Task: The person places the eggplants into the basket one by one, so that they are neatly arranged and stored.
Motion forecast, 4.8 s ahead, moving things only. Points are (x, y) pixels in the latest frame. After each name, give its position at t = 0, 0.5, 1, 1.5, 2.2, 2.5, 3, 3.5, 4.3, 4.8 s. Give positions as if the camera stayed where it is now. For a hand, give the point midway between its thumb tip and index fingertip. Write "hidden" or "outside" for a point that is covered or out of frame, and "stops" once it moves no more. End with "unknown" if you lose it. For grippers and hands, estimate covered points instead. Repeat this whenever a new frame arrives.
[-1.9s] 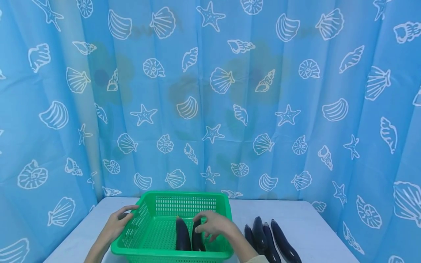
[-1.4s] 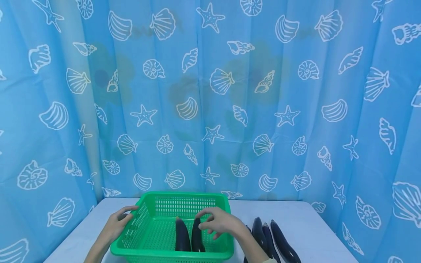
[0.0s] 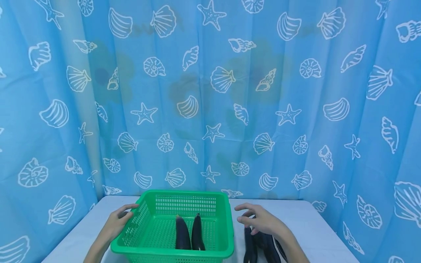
right hand: (238, 210) (245, 212) (253, 214) (263, 213) (273, 216) (275, 220) (275, 224) (274, 227) stops

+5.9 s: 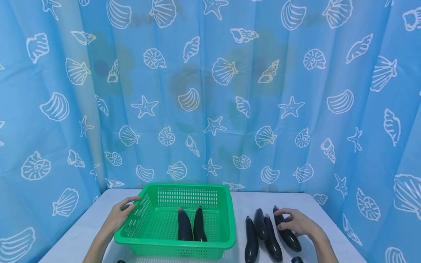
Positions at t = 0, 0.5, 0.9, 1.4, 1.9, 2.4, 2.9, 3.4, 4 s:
long dark purple eggplant: (286, 231) (284, 227) (283, 224) (279, 221) (277, 221) (272, 219) (262, 216) (254, 215) (238, 211)
right hand: (277, 216) (275, 212) (274, 210) (271, 206) (269, 205) (263, 204) (255, 202) (247, 201) (231, 198)

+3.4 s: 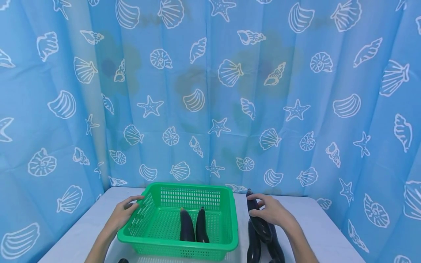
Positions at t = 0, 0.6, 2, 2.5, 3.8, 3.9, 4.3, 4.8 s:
long dark purple eggplant: (258, 218) (241, 213) (220, 217) (213, 221) (210, 230) (210, 230) (211, 231) (215, 232)
right hand: (250, 203) (235, 200) (214, 204) (208, 207) (205, 214) stops

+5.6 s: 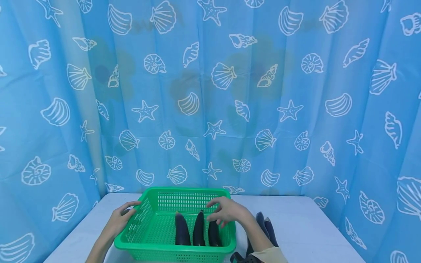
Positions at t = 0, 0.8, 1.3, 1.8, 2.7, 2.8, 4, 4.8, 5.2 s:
right hand: (209, 210) (223, 206) (233, 207) (241, 211) (250, 211) (251, 210) (256, 217) (255, 220) (256, 221)

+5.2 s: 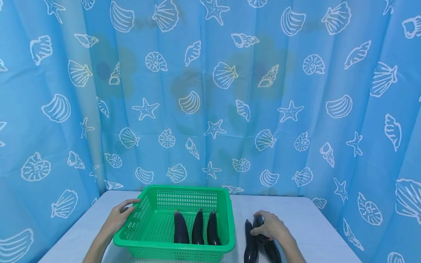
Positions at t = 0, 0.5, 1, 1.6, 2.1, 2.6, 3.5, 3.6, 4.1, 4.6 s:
short dark purple eggplant: (260, 229) (261, 229) (262, 227) (263, 226) (264, 224) (265, 221) (260, 214) (259, 214) (253, 210) (248, 209)
right hand: (254, 221) (255, 221) (256, 218) (258, 216) (260, 213) (263, 209) (260, 204) (259, 203) (253, 200) (248, 199)

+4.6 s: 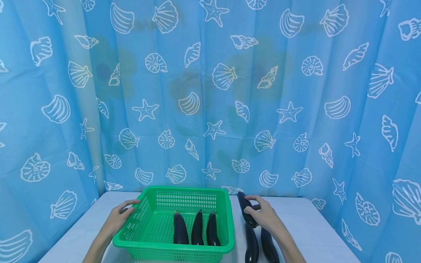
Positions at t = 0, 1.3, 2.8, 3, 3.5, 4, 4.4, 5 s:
short dark purple eggplant: (247, 210) (229, 209) (208, 214) (206, 217) (202, 224) (197, 229) (194, 231) (191, 231)
right hand: (248, 199) (229, 199) (208, 205) (205, 207) (199, 213) (195, 218) (192, 222) (190, 224)

